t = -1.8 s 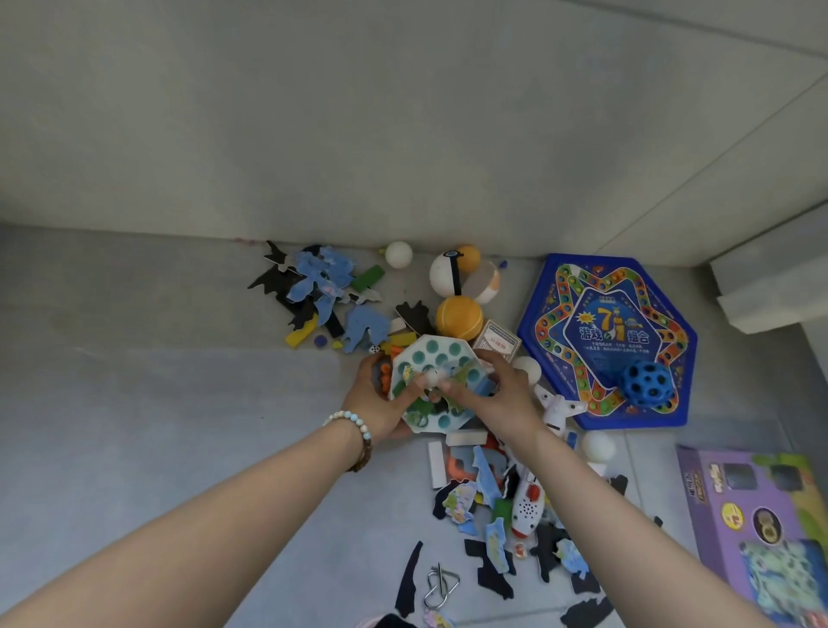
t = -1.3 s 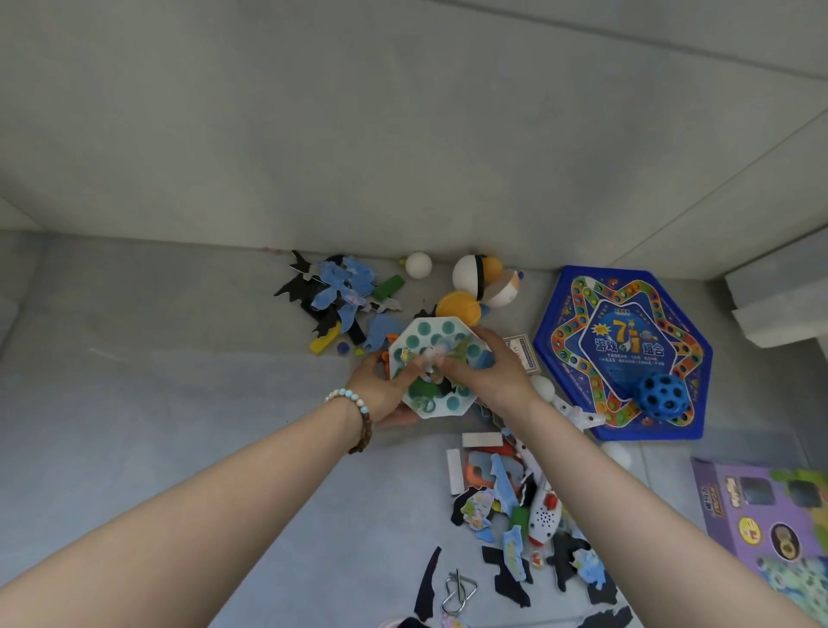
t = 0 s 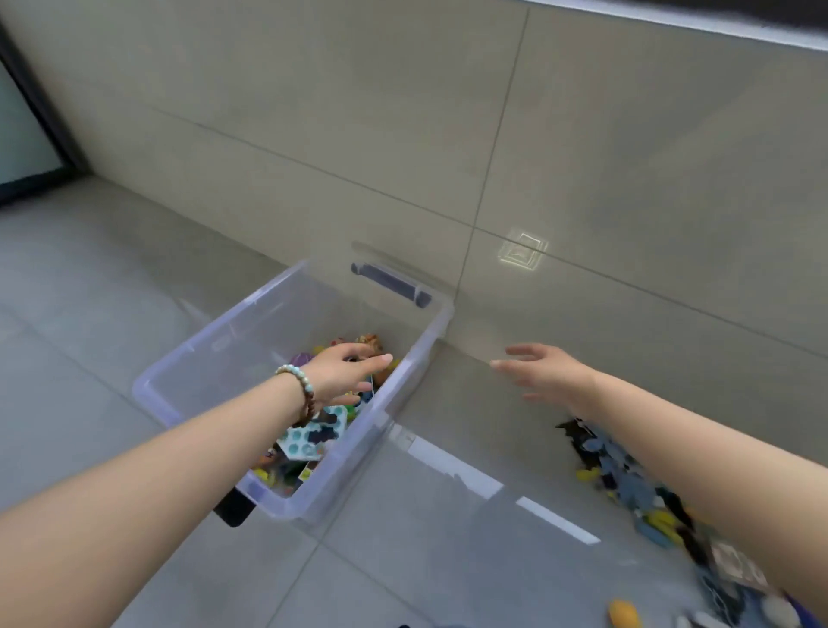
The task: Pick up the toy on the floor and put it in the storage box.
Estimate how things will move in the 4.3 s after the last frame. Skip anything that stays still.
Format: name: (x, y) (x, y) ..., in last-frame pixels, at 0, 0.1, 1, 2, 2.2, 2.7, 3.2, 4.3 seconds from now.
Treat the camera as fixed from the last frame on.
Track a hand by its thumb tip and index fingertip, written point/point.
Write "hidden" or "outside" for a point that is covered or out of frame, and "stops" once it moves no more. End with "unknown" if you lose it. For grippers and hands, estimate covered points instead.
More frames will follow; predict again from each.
small orange ping-pong ball: (624, 614) (624, 614) outside outside outside outside outside outside
left hand: (390, 354)/(373, 347) (452, 369)/(435, 359) outside outside outside outside outside outside
right hand: (490, 363)/(503, 350) (557, 392)/(566, 381) outside outside outside outside outside outside

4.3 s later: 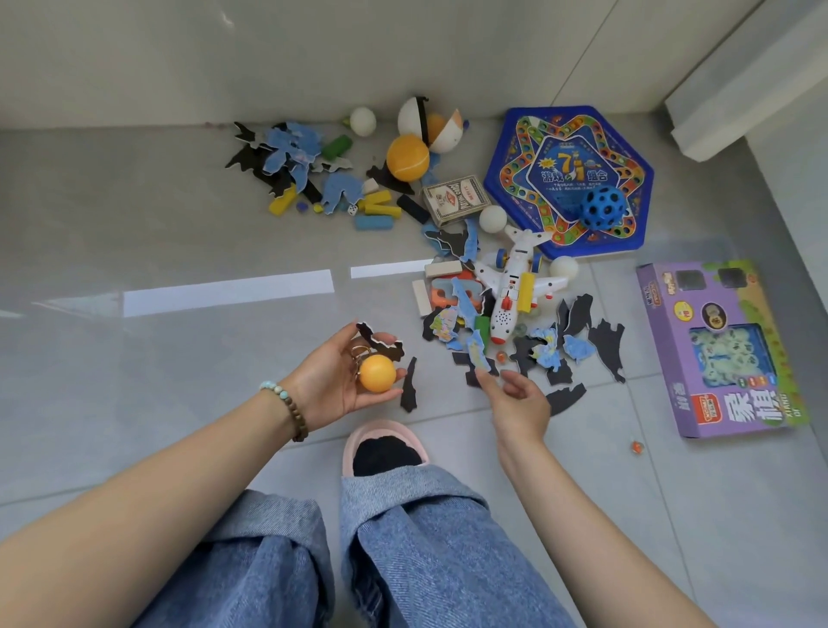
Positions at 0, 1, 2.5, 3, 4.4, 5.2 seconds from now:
small orange ping-pong ball: (376, 373) (364, 384) (345, 380) (336, 373) outside hidden
metal wire puzzle: (361, 352) (346, 361) (324, 357) (315, 352) hidden hidden
colorful seahorse puzzle piece with black back: (380, 343) (364, 352) (342, 348) (332, 342) hidden hidden
bunch of blue and black puzzle pieces: (461, 339) (449, 348) (407, 298) (400, 293) hidden hidden
left hand: (364, 324)/(393, 342) (348, 332)/(376, 354) (328, 329)/(355, 350) (318, 324)/(347, 343) outside (388, 357)/(376, 317)
right hand: (479, 368)/(498, 370) (435, 385)/(466, 359) (398, 329)/(425, 291) (395, 321)/(429, 308) outside (411, 399)/(428, 388)

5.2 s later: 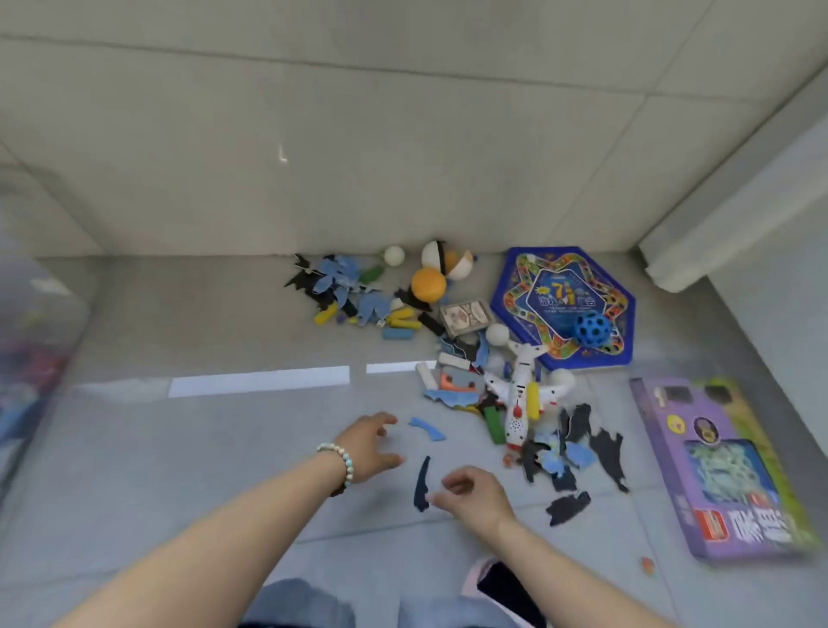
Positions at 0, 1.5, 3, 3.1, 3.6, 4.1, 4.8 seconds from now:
long curved black puzzle piece: (422, 484) (401, 405) (382, 404) (385, 415) (387, 419) (365, 399) hidden
small curved blue puzzle piece: (427, 429) (407, 387) hidden hidden hidden hidden hidden
orange and gray-blue toy: (458, 382) (450, 387) (370, 380) (373, 391) (374, 395) (351, 375) outside
white rectangular block: (426, 375) (426, 375) (426, 366) (429, 385) (440, 396) (428, 390) outside
white rectangular block: (454, 361) (454, 361) (433, 366) (436, 386) (436, 386) (436, 386) outside
left hand: (407, 455)/(397, 418) (403, 383)/(412, 389) (390, 374)/(384, 371) (394, 385)/(387, 383) (395, 390)/(387, 386) (373, 371)/(367, 368) outside
right hand: (425, 498)/(441, 487) (440, 396)/(456, 369) (424, 368)/(429, 367) (426, 386)/(431, 387) (432, 394)/(439, 386) (423, 395)/(424, 381) outside

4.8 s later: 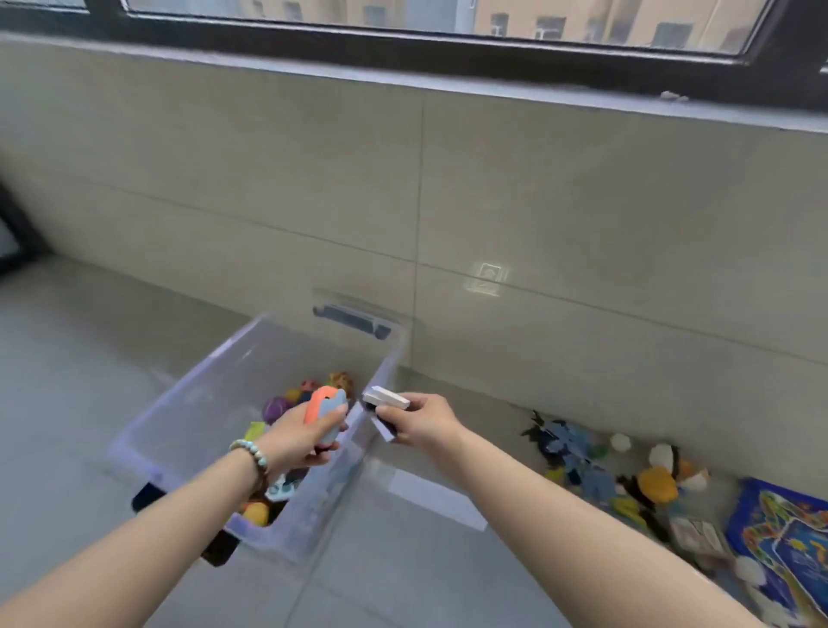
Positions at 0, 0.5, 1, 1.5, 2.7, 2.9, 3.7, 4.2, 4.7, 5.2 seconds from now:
orange and gray-blue toy: (326, 407) hidden hidden hidden (305, 437) (305, 437) hidden hidden hidden hidden
yellow rectangular block: outside outside outside outside (579, 438) (443, 404) hidden hidden hidden hidden
white toy airplane: outside outside outside outside (674, 469) (468, 432) hidden hidden hidden hidden
yellow rectangular block: outside outside outside outside (716, 482) (500, 433) hidden hidden hidden hidden
white ping-pong ball: (749, 571) (749, 571) (749, 571) (749, 571) (749, 571) (749, 571) (749, 571) (749, 571) outside outside
left hand: (348, 406)/(348, 416) (373, 401)/(357, 382) (650, 555)/(629, 528) outside (581, 438)/(584, 442) (447, 406)/(451, 408) (392, 390)/(387, 370) (671, 546)/(653, 525) outside outside
right hand: (379, 415)/(376, 408) (466, 439)/(463, 423) outside/(765, 622) outside (697, 454)/(694, 469) (483, 412)/(486, 427) (470, 439)/(462, 420) outside/(803, 615) outside outside

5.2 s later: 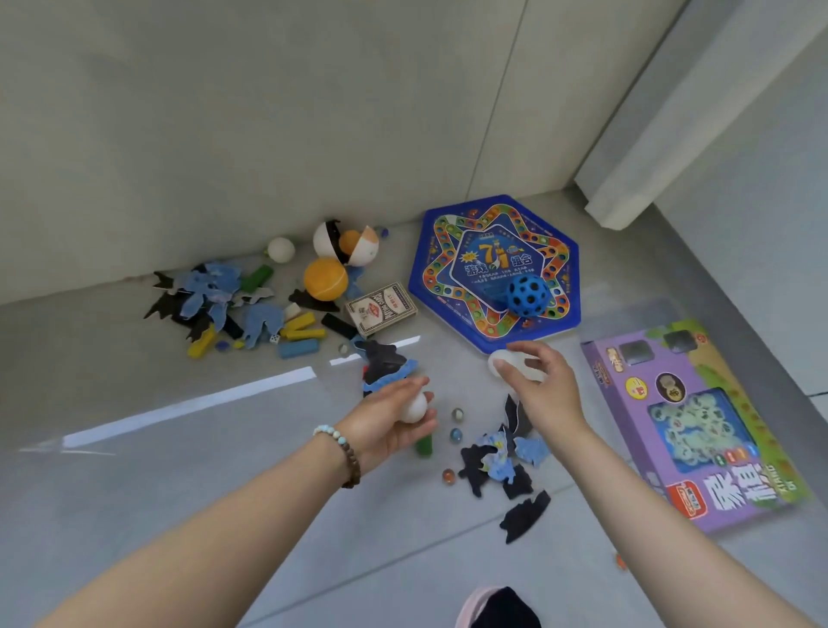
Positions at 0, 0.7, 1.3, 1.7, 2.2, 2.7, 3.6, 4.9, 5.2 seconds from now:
white ping-pong ball: (413, 407) (407, 391) (402, 378) (77, 436) hidden hidden hidden hidden hidden
white ping-pong ball: (502, 364) (440, 358) (419, 356) (114, 381) hidden hidden hidden hidden hidden
blue ball with holes: (527, 295) (525, 297) (461, 317) (258, 299) outside outside stops
handful of glass marbles: (455, 436) (455, 436) (455, 436) (455, 436) (455, 436) (455, 436) (455, 436) (467, 461) (377, 407)
left hand: (424, 383)/(431, 383) (432, 318)/(453, 329) (429, 315)/(442, 332) (70, 302)/(155, 340) unknown
right hand: (496, 357)/(507, 344) (501, 295)/(514, 283) (458, 315)/(469, 290) (99, 310)/(137, 247) unknown

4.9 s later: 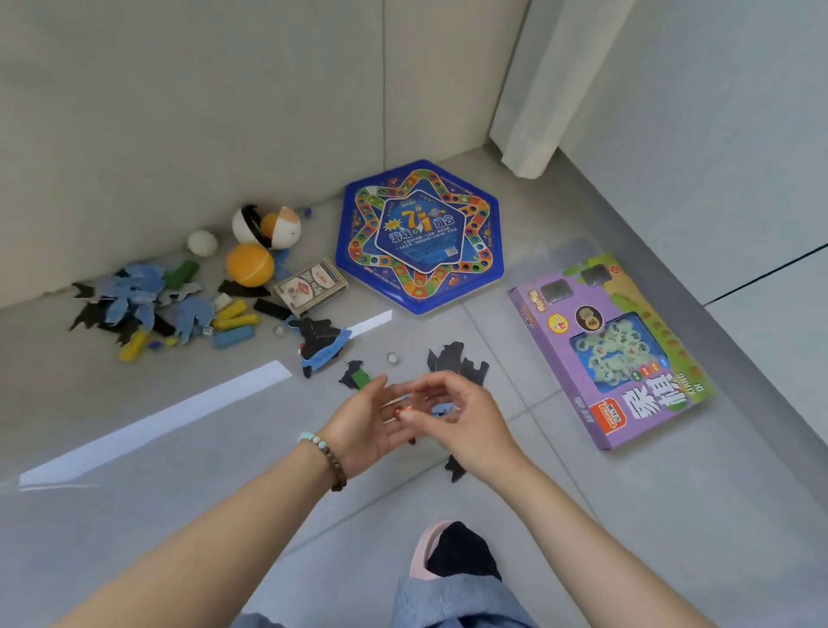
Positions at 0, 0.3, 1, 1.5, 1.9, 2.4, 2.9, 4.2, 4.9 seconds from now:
handful of glass marbles: (400, 412) (314, 378) (287, 377) (202, 380) (201, 380) (169, 392) (149, 407) outside hidden
left hand: (390, 377)/(422, 387) (309, 345)/(336, 350) (291, 349)/(311, 347) (186, 349)/(206, 348) (185, 351)/(208, 346) (150, 366)/(167, 356) (127, 383)/(144, 370) outside outside
right hand: (404, 413)/(410, 389) (381, 389)/(377, 345) (332, 342)/(329, 331) (280, 327)/(285, 312) (265, 329)/(261, 325) (193, 337)/(188, 324) (203, 338)/(191, 332) outside outside

